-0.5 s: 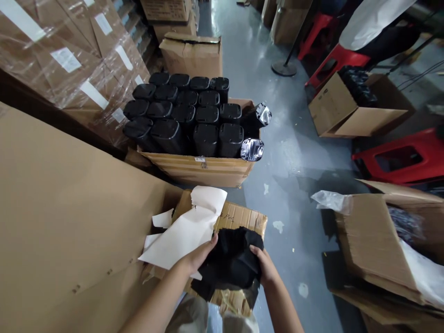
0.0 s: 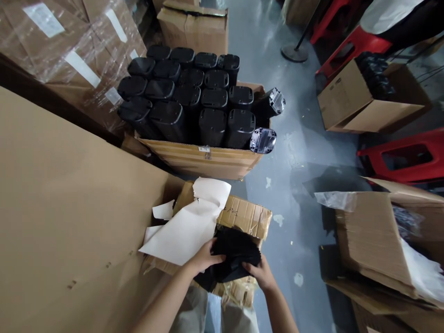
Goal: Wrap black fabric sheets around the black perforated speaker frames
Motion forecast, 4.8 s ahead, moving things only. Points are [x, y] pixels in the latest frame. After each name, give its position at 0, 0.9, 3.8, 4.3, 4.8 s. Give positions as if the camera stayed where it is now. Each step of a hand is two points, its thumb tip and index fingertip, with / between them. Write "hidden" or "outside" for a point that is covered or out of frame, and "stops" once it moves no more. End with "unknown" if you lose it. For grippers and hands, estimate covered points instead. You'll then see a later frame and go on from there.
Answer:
stack of black fabric sheets: [232, 256] [226, 242] hidden hidden hidden
left hand: [227, 257]/[226, 240] [219, 243]/[214, 239] unknown
right hand: [244, 263]/[243, 250] [229, 255]/[243, 239] unknown

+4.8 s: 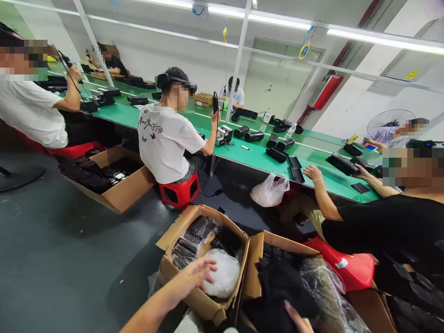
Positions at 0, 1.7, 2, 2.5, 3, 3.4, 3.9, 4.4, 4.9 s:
stack of black fabric sheets: [281, 291] [258, 150] [255, 148] [255, 149] [255, 150] [255, 151] [254, 148] stops
left hand: [211, 271]/[217, 265] [243, 154]/[237, 152] [241, 156]/[235, 153] [243, 154]/[236, 152] [251, 149]/[247, 150] [252, 151]/[247, 152] [248, 149]/[247, 150] [251, 149]/[248, 145] [255, 151]/[252, 147]
right hand: [287, 306]/[289, 288] [262, 147]/[258, 150] [259, 146]/[258, 149] [262, 150]/[263, 152] [257, 154]/[259, 155] [257, 153]/[259, 157] [261, 150]/[261, 153] [260, 149]/[261, 151] [259, 146]/[259, 149]

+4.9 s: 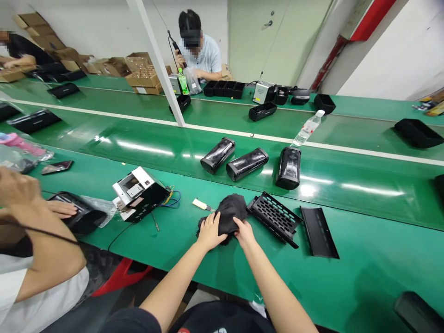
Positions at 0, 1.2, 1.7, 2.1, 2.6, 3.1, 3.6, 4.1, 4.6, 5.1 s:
stack of black fabric sheets: [228, 217] [227, 220] [208, 220] [200, 228] [214, 231] [213, 234] [220, 230] [216, 230] [219, 227] [219, 227]
single black mesh fabric sheet: hidden hidden hidden hidden hidden hidden hidden hidden [218, 225] [231, 228]
left hand: [224, 236]/[220, 214] [218, 218]/[216, 211] [208, 216]/[207, 209] [200, 217]/[201, 210] [212, 226]/[210, 216] [215, 231]/[222, 209] [201, 232]/[192, 226] [211, 236]/[209, 232] [197, 221]/[204, 222] [208, 217]/[213, 212]
right hand: [234, 215]/[235, 219] [230, 219]/[229, 216] [215, 229]/[208, 220] [212, 234]/[201, 222] [219, 234]/[217, 215] [225, 231]/[225, 220] [242, 230]/[244, 220] [219, 218]/[218, 217] [231, 214]/[231, 216] [259, 216]/[258, 221]

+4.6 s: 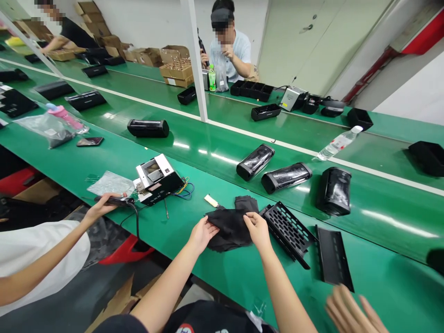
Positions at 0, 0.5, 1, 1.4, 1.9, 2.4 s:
single black mesh fabric sheet: [229, 224] [247, 230] [260, 266] [245, 246] [227, 233] [233, 232]
left hand: [208, 215]/[214, 218] [225, 214]/[230, 211] [215, 236]/[227, 221] [217, 219]/[222, 221] [210, 223]/[211, 230] [229, 234]/[234, 215]
right hand: [244, 216]/[243, 217] [279, 225]/[276, 230] [324, 261]/[313, 259] [284, 239]/[281, 242] [246, 232]/[245, 236] [251, 231]/[258, 225]

